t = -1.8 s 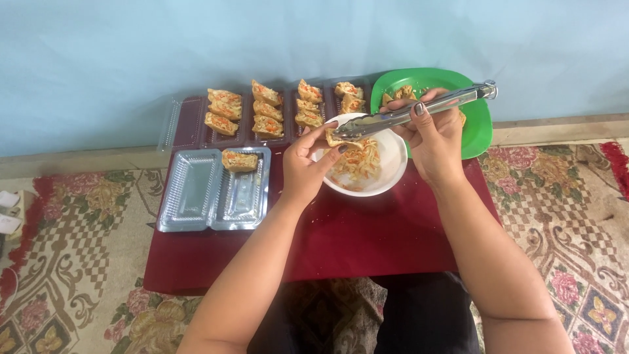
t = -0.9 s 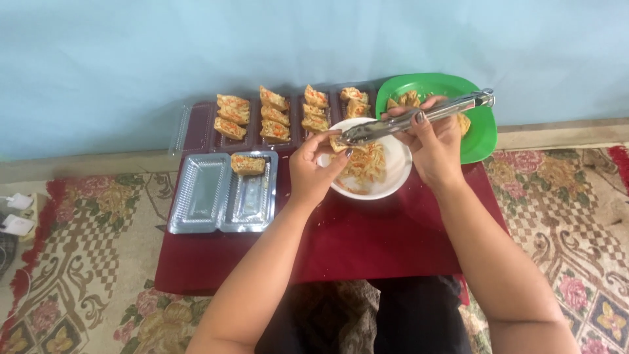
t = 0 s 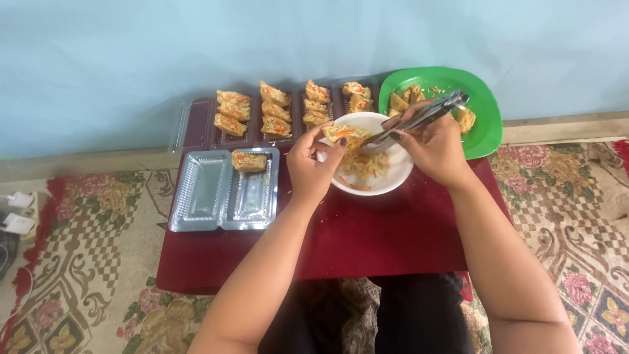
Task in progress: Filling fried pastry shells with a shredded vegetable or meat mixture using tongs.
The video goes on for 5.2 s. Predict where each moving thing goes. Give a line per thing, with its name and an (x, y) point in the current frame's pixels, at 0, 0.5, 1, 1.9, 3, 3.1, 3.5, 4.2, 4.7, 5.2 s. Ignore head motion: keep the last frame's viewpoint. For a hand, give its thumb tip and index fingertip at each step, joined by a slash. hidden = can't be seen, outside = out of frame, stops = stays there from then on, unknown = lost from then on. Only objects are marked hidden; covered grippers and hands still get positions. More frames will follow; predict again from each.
metal tongs: (414, 121) (414, 125) (418, 121) (407, 125) (447, 111) (441, 115) (447, 108) (432, 111) stops
stuffed fried pastry shell: (341, 133) (341, 134) (340, 131) (338, 130) (350, 141) stops
left hand: (343, 147)/(332, 124) (342, 146)/(330, 125) (342, 145)/(330, 124) (344, 139)/(329, 119) (350, 152)/(338, 123) (350, 154)/(342, 124) (349, 155)/(342, 123) (352, 153)/(343, 125) stops
right hand: (393, 131)/(406, 117) (391, 133)/(401, 123) (397, 126)/(409, 119) (385, 133)/(396, 124) (455, 108)/(461, 100) (444, 112)/(452, 101) (458, 106)/(462, 94) (441, 107)/(447, 101) (442, 106)/(446, 99) (447, 105)/(448, 97)

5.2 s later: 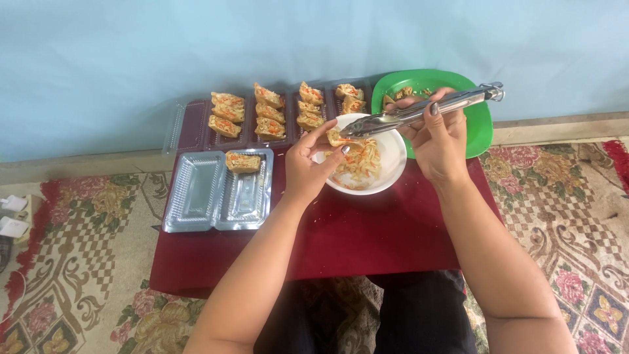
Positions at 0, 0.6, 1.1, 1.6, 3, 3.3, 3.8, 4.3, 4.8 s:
metal tongs: (422, 111) (424, 110) (418, 110) (421, 112) (418, 113) (418, 113) (428, 110) (423, 123) (437, 105)
right hand: (436, 104)/(437, 97) (434, 103)/(436, 96) (430, 104)/(432, 98) (430, 104)/(433, 99) (431, 104)/(433, 99) (427, 106)/(430, 100) (440, 103)/(443, 99) (420, 128)/(430, 120) (453, 100)/(455, 92)

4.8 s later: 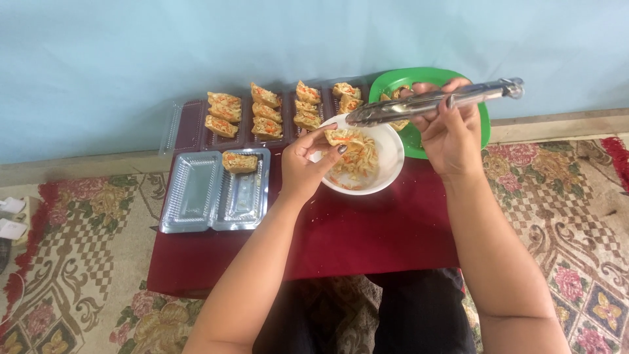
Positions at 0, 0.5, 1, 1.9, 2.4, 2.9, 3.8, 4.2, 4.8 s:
metal tongs: (433, 102) (417, 108) (431, 105) (387, 131) (408, 115) (433, 103) (420, 109) (415, 111) (421, 107)
stuffed fried pastry shell: (343, 138) (344, 140) (340, 136) (333, 131) (330, 129) (337, 136) (342, 138) stops
left hand: (347, 152)/(335, 127) (346, 153)/(335, 129) (344, 151)/(332, 127) (336, 143)/(324, 122) (333, 140)/(318, 116) (338, 148)/(325, 124) (341, 151)/(329, 122) (343, 150)/(331, 120) (345, 150)/(335, 125)
right hand: (449, 97)/(452, 89) (429, 100)/(431, 97) (446, 97)/(447, 92) (374, 136)/(381, 129) (397, 115)/(404, 108) (444, 98)/(448, 93) (432, 103)/(433, 96) (428, 104)/(430, 96) (441, 97)/(441, 95)

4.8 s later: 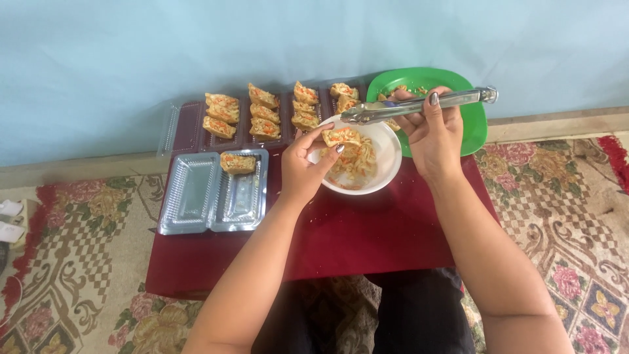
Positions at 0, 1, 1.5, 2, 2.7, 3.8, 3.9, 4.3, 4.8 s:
metal tongs: (419, 105) (407, 112) (406, 113) (410, 111) (415, 107) (430, 135) (429, 137) (443, 141) (443, 141)
left hand: (342, 149)/(332, 124) (342, 150)/(334, 127) (338, 150)/(330, 128) (340, 148)/(328, 126) (339, 146)/(327, 125) (338, 146)/(326, 126) (339, 146)/(326, 123) (335, 149)/(320, 117) (334, 149)/(322, 115)
right hand: (438, 95)/(438, 94) (422, 100)/(421, 98) (415, 105)/(419, 99) (425, 101)/(425, 98) (431, 97)/(431, 93) (436, 161)/(433, 131) (443, 164)/(433, 134) (455, 151)/(438, 119) (341, 163)/(334, 134)

